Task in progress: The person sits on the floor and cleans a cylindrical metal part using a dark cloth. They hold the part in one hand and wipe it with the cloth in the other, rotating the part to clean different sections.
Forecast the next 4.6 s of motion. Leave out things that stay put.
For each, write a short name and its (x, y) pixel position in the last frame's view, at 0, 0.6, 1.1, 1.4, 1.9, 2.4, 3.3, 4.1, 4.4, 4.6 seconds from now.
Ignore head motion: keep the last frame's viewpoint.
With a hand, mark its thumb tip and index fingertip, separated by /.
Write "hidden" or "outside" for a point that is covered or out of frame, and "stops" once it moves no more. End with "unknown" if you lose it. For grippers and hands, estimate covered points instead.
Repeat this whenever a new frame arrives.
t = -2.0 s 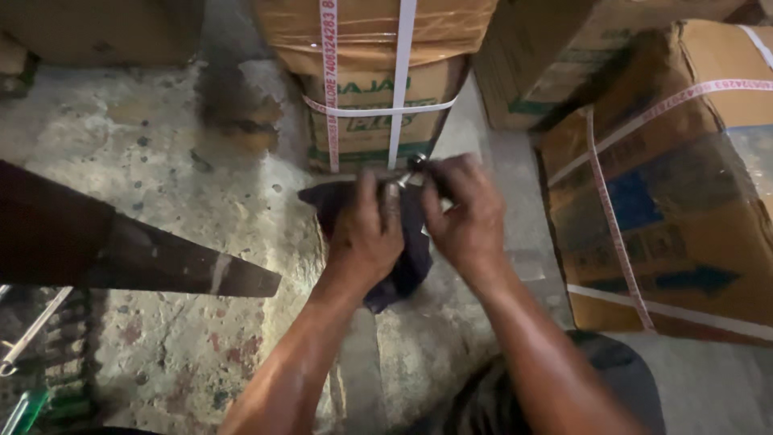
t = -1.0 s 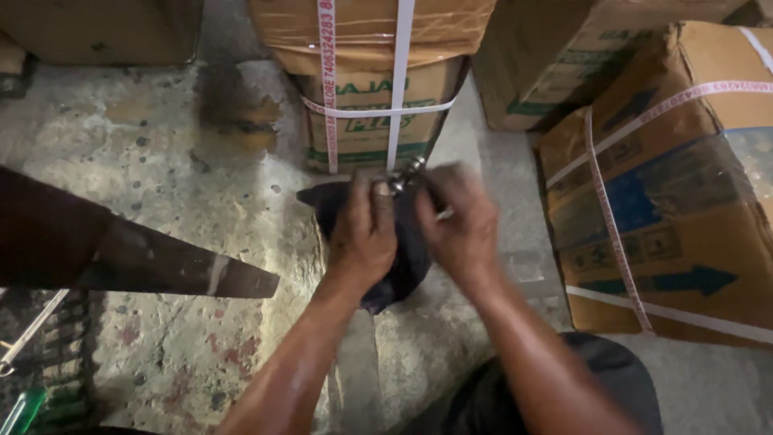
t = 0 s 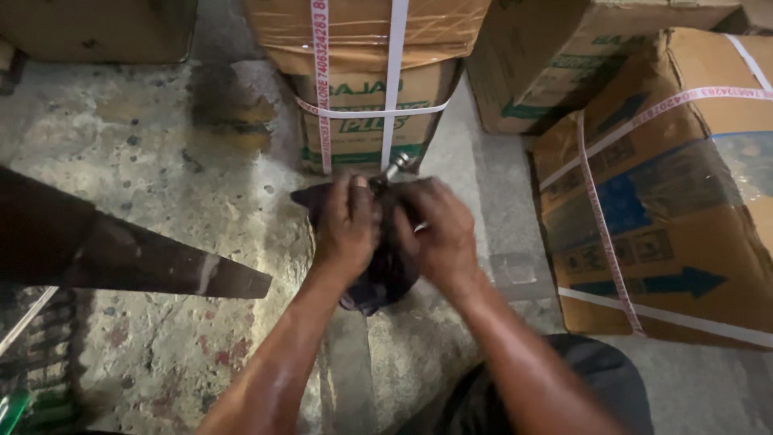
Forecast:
cylindrical metal part with spring: (383, 180) (384, 182) (384, 184) (383, 180) (390, 187) (388, 184) (348, 161) (347, 167) (339, 167) (337, 162)
small dark piece of emery cloth: (389, 193) (404, 189) (385, 197) (408, 178) (413, 168) (415, 171) (394, 228) (395, 231) (445, 192) (425, 209)
left hand: (368, 181)/(377, 191) (363, 182)/(376, 190) (362, 178)/(369, 172) (369, 180)/(366, 167) (388, 199)/(378, 186) (382, 194)/(378, 182) (334, 164)/(341, 171) (329, 163)/(336, 178) (319, 158)/(328, 178) (322, 160)/(328, 172)
right hand: (399, 198)/(401, 185) (406, 199)/(408, 182) (400, 194)/(398, 181) (408, 203)/(407, 187) (413, 187)/(409, 171) (413, 183)/(407, 168) (391, 234)/(394, 215) (387, 253)/(390, 237) (434, 192)/(439, 198) (415, 214)/(417, 208)

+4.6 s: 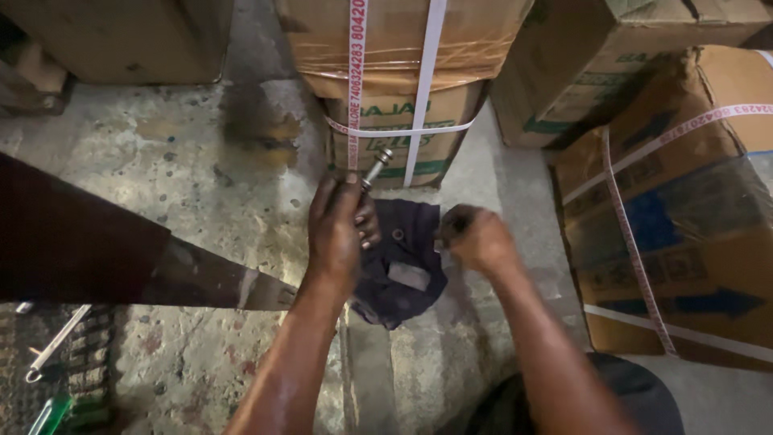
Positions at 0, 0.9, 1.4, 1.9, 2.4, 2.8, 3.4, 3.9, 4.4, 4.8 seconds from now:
cylindrical metal part with spring: (367, 181) (400, 189) (418, 197) stops
small dark piece of emery cloth: (449, 226) (454, 190) (438, 199) (419, 200) (424, 197) (416, 201) (436, 193) (416, 200) (426, 188) (412, 203)
left hand: (353, 179)/(359, 191) (403, 203)/(392, 184) (409, 204)/(405, 196) (408, 203)/(404, 196) (403, 209)/(404, 202) (403, 202)/(403, 202) (400, 202)/(403, 202) (405, 201)/(402, 191) (397, 207)/(397, 196) (398, 200)/(393, 192)
right hand: (440, 231)/(442, 225) (454, 194)/(463, 176) (435, 206)/(438, 188) (433, 208)/(435, 194) (437, 209)/(435, 194) (433, 212)/(434, 198) (429, 212)/(429, 199) (436, 215)/(433, 194) (431, 207)/(433, 183) (434, 221)/(430, 192)

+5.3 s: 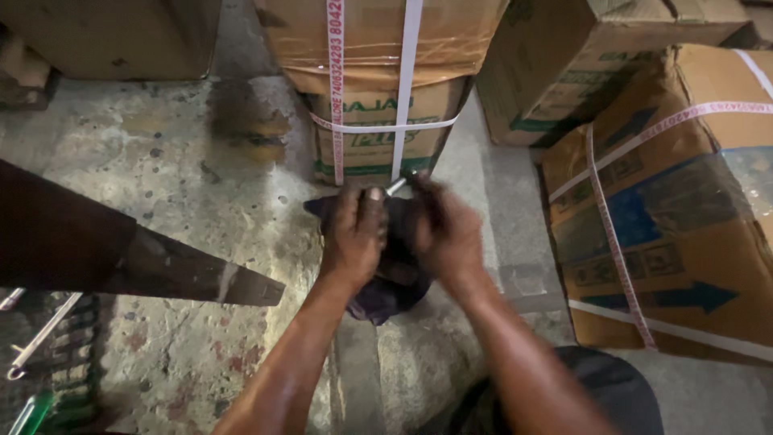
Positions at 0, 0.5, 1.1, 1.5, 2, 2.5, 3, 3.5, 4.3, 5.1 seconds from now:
small dark piece of emery cloth: (418, 184) (418, 172) (415, 183) (399, 197) (412, 186) (418, 170) (425, 177) (414, 188) (403, 193) (416, 172)
left hand: (377, 198)/(380, 197) (385, 194)/(379, 182) (385, 196)/(389, 200) (378, 196)/(386, 196) (378, 197)/(389, 198) (387, 197)/(386, 188) (395, 202)/(379, 181) (386, 200)/(373, 180) (375, 194)/(385, 206) (367, 188)/(374, 205)
right hand: (413, 205)/(414, 182) (423, 202)/(420, 183) (419, 198)/(417, 180) (420, 208)/(415, 181) (420, 204)/(421, 185) (425, 199)/(425, 181) (431, 206)/(425, 185) (417, 206)/(414, 186) (422, 200)/(420, 181) (422, 202)/(420, 177)

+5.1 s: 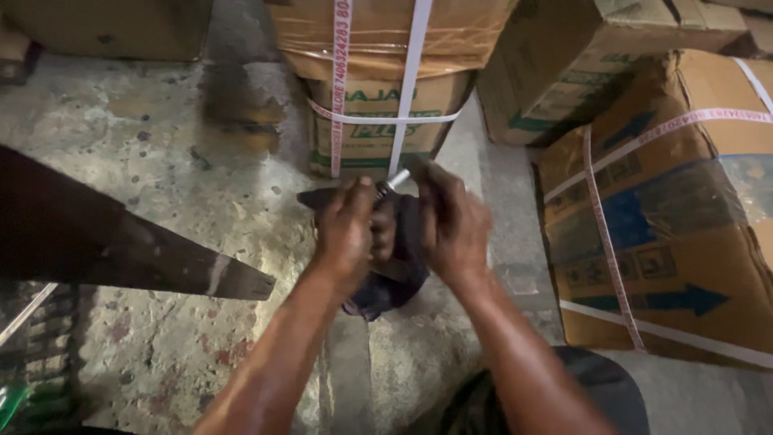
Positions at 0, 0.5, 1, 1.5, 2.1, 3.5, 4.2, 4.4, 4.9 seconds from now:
small dark piece of emery cloth: (415, 167) (416, 175) (415, 182) (406, 184) (415, 173) (412, 189) (400, 187) (400, 188) (407, 177)
left hand: (365, 181)/(371, 199) (367, 183)/(375, 196) (376, 185)/(383, 191) (379, 184)/(375, 181) (380, 193)/(373, 178) (389, 198)/(375, 180) (384, 192)/(379, 187) (380, 194)/(375, 187) (369, 188)/(374, 191)

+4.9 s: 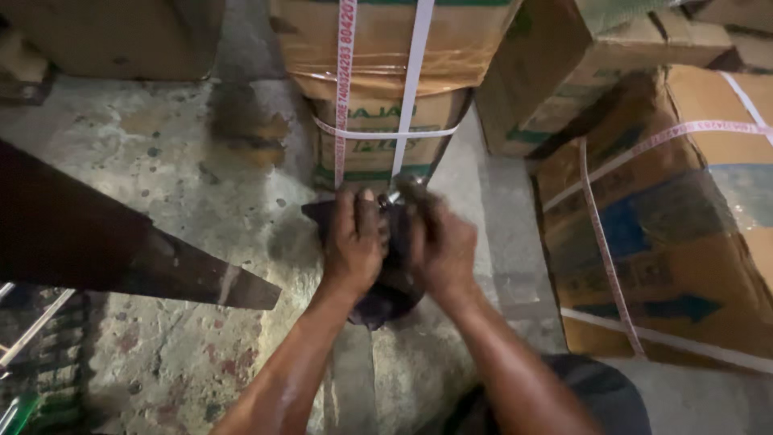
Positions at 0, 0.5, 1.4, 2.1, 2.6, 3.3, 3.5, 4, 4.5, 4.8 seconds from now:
cylindrical metal part with spring: (389, 198) (381, 195) (412, 212) (397, 201) (392, 200) (388, 206) (389, 204) (384, 204) (389, 193) (394, 197)
small dark piece of emery cloth: (408, 187) (451, 173) (444, 178) (412, 193) (399, 196) (396, 193) (396, 198) (405, 190) (410, 174) (409, 190)
left hand: (371, 198)/(376, 201) (361, 192)/(366, 203) (412, 215)/(412, 204) (389, 215)/(386, 198) (390, 216)/(387, 206) (387, 214)/(385, 193) (385, 214)/(384, 203) (387, 213)/(382, 202) (385, 204)/(383, 199) (387, 203)/(385, 199)
right hand: (416, 204)/(417, 183) (452, 190)/(452, 166) (442, 188)/(422, 193) (416, 217)/(413, 180) (415, 217)/(407, 183) (417, 217)/(409, 179) (416, 227)/(406, 184) (412, 215)/(411, 177) (418, 214)/(414, 175) (416, 219)/(406, 177)

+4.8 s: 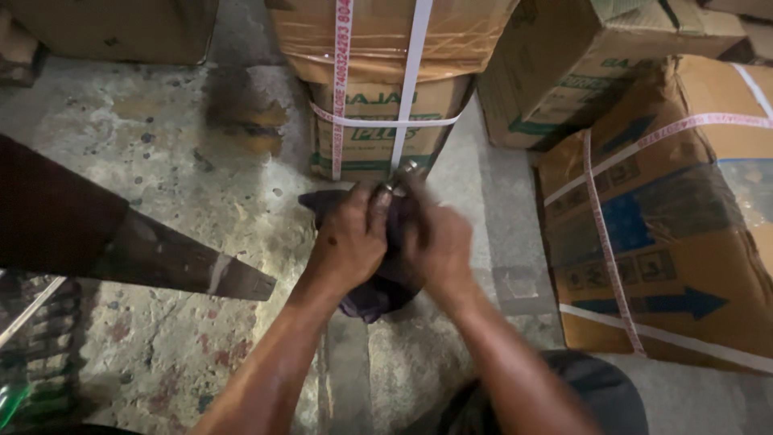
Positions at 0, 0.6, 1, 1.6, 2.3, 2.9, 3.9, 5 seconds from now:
small dark piece of emery cloth: (407, 179) (412, 166) (402, 181) (398, 182) (406, 179) (425, 168) (425, 175) (411, 167)
left hand: (384, 193)/(382, 188) (386, 196)/(388, 194) (383, 188)/(389, 186) (383, 190)/(393, 185) (390, 201)/(385, 189) (391, 208)/(386, 198) (386, 209)/(389, 198) (374, 208)/(380, 184)
right hand: (414, 210)/(404, 166) (416, 209)/(414, 165) (417, 208)/(408, 167) (416, 205)/(408, 161) (420, 207)/(411, 166) (421, 198)/(424, 159) (420, 197)/(424, 163) (412, 210)/(416, 167)

